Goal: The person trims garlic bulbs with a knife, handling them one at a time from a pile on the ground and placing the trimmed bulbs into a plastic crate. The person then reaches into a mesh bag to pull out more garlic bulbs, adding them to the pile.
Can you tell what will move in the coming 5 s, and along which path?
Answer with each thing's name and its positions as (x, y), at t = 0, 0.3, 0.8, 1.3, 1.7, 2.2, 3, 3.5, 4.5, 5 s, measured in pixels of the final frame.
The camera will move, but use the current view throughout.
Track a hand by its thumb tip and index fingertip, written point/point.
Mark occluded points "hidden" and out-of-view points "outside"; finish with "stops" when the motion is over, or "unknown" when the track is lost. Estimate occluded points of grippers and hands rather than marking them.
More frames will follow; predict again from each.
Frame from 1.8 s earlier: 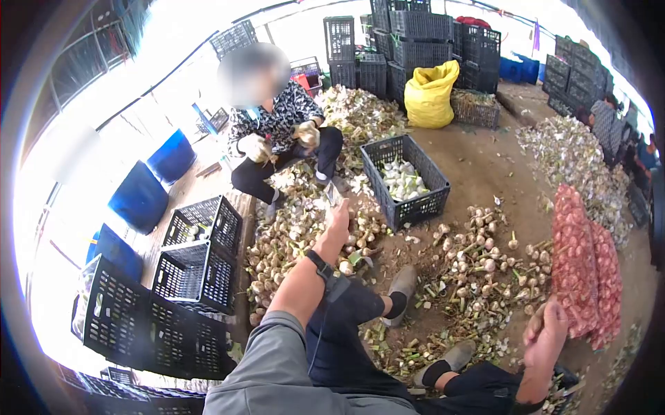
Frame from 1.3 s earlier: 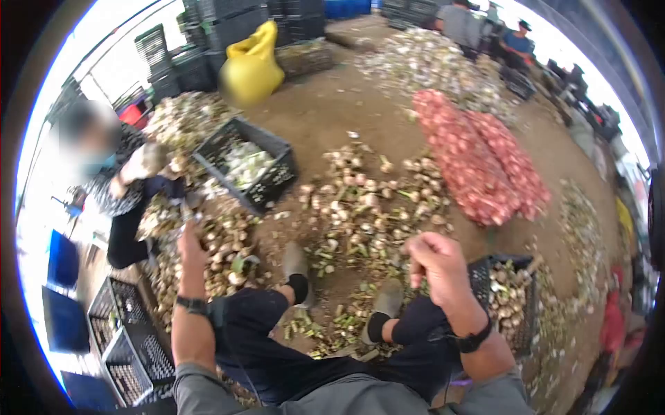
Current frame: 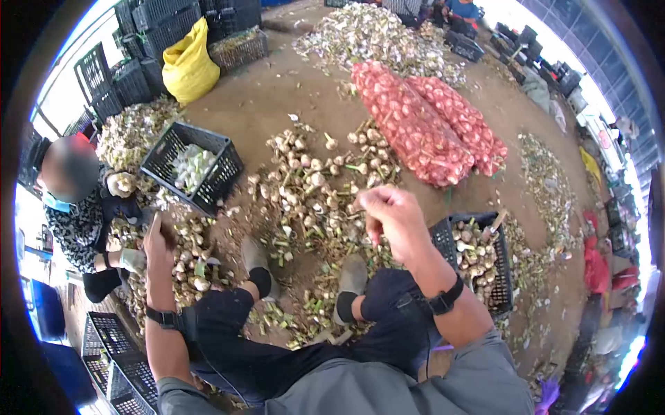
steel cleaver with wooden handle: hidden hidden hidden (469, 303) (473, 302) (504, 258) (308, 272) (359, 233) (321, 243) (353, 237)
garlic bulb with green stem: hidden hidden hidden (309, 218) (327, 213) (340, 217) (308, 254) (306, 249) (302, 258) (254, 262)
left hand: (161, 214)/(167, 217) (254, 205)/(256, 211) (322, 239)/(316, 229) (317, 227)/(313, 220) (328, 225)/(329, 214) (356, 237)/(350, 210) (322, 270)/(312, 264) (325, 268)/(314, 241) (314, 259)/(316, 256) (241, 248)/(249, 249)
right hand: (365, 198)/(360, 204) (423, 171)/(418, 162) (428, 210)/(428, 211) (475, 295)/(482, 300) (471, 315)/(474, 320) (489, 261)/(489, 257) (333, 285)/(339, 277) (346, 259)/(348, 260) (327, 270)/(333, 270) (340, 266)/(343, 257)

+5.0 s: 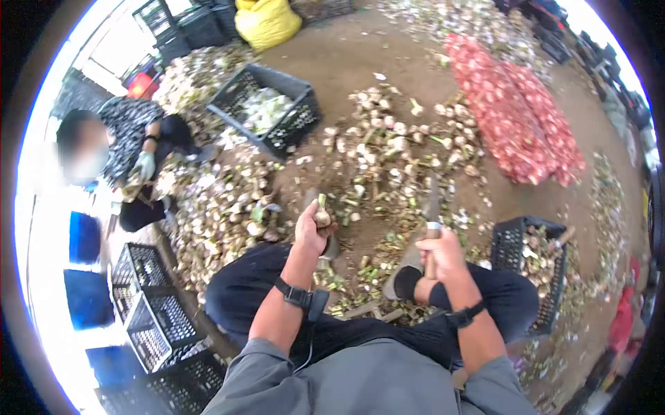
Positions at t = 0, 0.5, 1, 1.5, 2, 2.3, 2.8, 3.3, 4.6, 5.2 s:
steel cleaver with wooden handle: (433, 213) (505, 192) (564, 202) (537, 289) (515, 315) (511, 322) (511, 322) (511, 322) hidden hidden
rusty cleaver with wooden handle: (558, 244) (558, 244) (558, 244) (558, 244) (558, 244) (558, 244) (551, 248) (555, 237) (523, 139) (436, 197)
garlic bulb with green stem: (322, 217) (225, 231) hidden hidden hidden hidden hidden hidden hidden hidden
garlic bulb with stem: hidden hidden hidden hidden hidden hidden hidden hidden (411, 170) (403, 208)
left hand: (312, 200)/(320, 202) (202, 233)/(215, 224) (260, 195)/(269, 199) (335, 183)/(340, 190) (347, 187)/(350, 193) (342, 192)/(346, 194) (340, 190)/(344, 194) (369, 154)/(372, 159) (408, 201)/(406, 184) (420, 225)/(414, 210)
right hand: (418, 241)/(423, 232) (487, 224)/(488, 209) (556, 226)/(553, 217) (529, 310)/(532, 312) (517, 332)/(518, 333) (568, 264)/(561, 266) (568, 229)/(569, 229) (568, 213)/(572, 214) (524, 167)/(517, 156) (444, 229)/(451, 222)

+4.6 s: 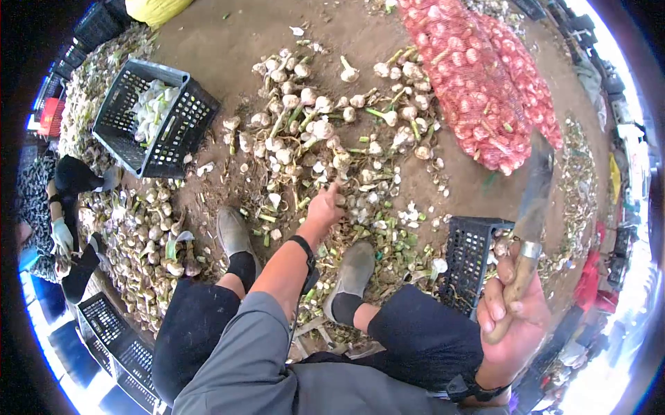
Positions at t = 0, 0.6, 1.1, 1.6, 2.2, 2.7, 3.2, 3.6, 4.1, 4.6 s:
rusty cleaver with wooden handle: (533, 207) (366, 283) (298, 325) (293, 332) (376, 271) (361, 283) (303, 302) (326, 275) (330, 286) (404, 281)
garlic bulb with stem: (340, 166) (320, 289) (303, 314) (301, 336) (298, 328) (318, 361) (281, 337) (276, 334) hidden hidden
left hand: (339, 210)/(335, 186) (345, 310)/(337, 287) (319, 335)/(317, 323) (313, 352)/(307, 342) (315, 345)/(306, 328) (319, 372)/(308, 350) (303, 336)/(299, 324) (296, 338)/(291, 327) (137, 311)/(148, 301) (209, 290)/(217, 294)
right hand: (520, 303)/(516, 245) (371, 362)/(383, 348) (337, 372)/(342, 372) (339, 371)/(344, 372) (354, 341)/(358, 331) (345, 346)/(332, 351) (322, 351)/(330, 340) (342, 320)/(351, 313) (329, 347)/(321, 351) (406, 363)/(392, 359)

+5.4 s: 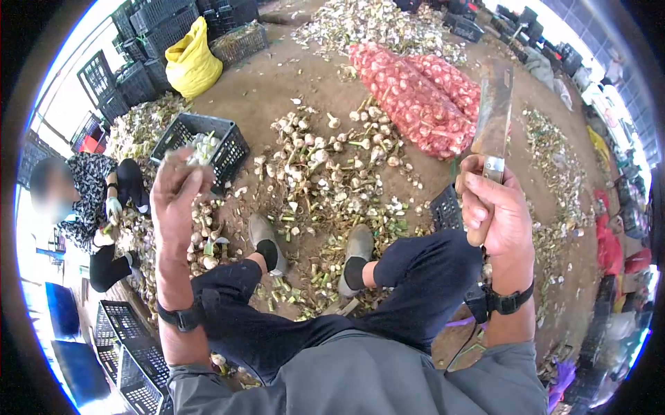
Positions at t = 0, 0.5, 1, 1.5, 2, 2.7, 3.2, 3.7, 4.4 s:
rusty cleaver with wooden handle: (492, 127) (551, 76) (363, 94) (324, 100) (348, 114) (379, 140) (403, 155) (420, 162) (412, 158)
handful of garlic bulbs: hidden hidden hidden (289, 123) (289, 123) (306, 160) (314, 174) (314, 174) hidden
handful of garlic bulbs: hidden hidden hidden (371, 116) (371, 116) (371, 116) (371, 116) (376, 119) (351, 146)
left hand: (194, 167)/(199, 157) (94, 179)/(100, 168) (255, 200)/(251, 186) (281, 161)/(273, 155) (285, 129)/(279, 121) (329, 127)/(329, 127) (356, 132)/(361, 131) (376, 120)/(376, 111) (358, 142)/(367, 145)
right hand: (473, 176)/(467, 164) (552, 134)/(541, 120) (360, 118)/(363, 119) (312, 116)/(316, 119) (332, 124)/(336, 126) (357, 146)/(362, 147) (380, 158)/(385, 160) (392, 164)/(398, 168) (387, 160)/(392, 162)

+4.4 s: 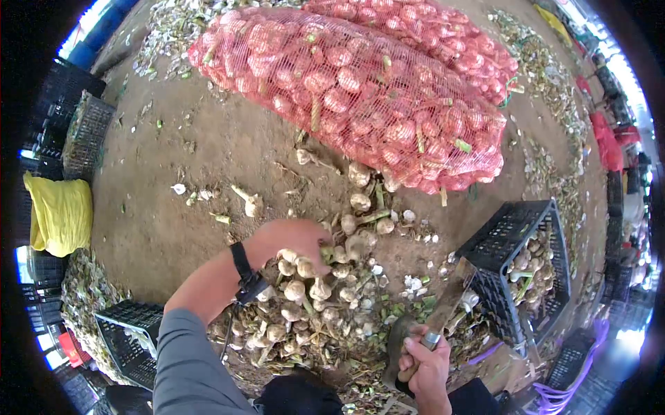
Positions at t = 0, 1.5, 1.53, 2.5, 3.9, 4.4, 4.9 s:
rusty cleaver with wooden handle: (448, 303) (430, 301) (429, 301) (388, 297) (307, 337) outside outside
garlic bulb with stem: hidden hidden hidden hidden (279, 337) outside outside
garlic bulb with long pale stem: (253, 205) (253, 205) (253, 205) (244, 237) hidden hidden hidden
handful of garlic bulbs: (310, 265) (316, 337) (316, 343) (285, 326) hidden hidden hidden
left hand: (321, 267)/(332, 238) (342, 304)/(340, 277) (340, 299)/(340, 271) (271, 249)/(265, 239) (293, 351)/(281, 332) outside outside
right hand: (409, 342)/(416, 330) (389, 339)/(399, 328) (389, 339)/(398, 328) (355, 335)/(365, 323) (302, 375)/(307, 365) outside outside

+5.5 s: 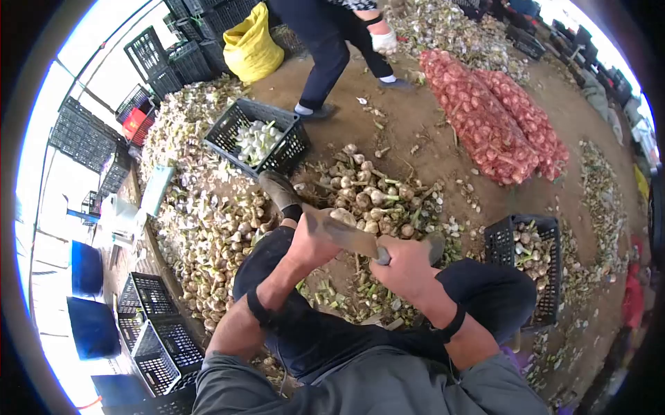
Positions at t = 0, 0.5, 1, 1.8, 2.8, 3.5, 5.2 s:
rusty cleaver with wooden handle: (344, 236) (335, 234) (398, 233) (403, 248) (390, 256) (408, 219) (393, 233)
garlic bulb with stem: (342, 219) (343, 223) (355, 247) (365, 259) (356, 266) (336, 263) (360, 279)
left hand: (349, 238)/(346, 232) (354, 229)/(345, 223) (367, 250)/(365, 243) (364, 272)/(373, 264) (365, 281)/(366, 280) (330, 286)/(328, 283) (369, 280)/(375, 267)
right hand: (376, 258)/(380, 251) (367, 256)/(374, 250) (393, 255)/(397, 253) (397, 270)/(399, 264) (386, 278)/(387, 269) (379, 265)/(375, 258) (381, 264)/(383, 250)

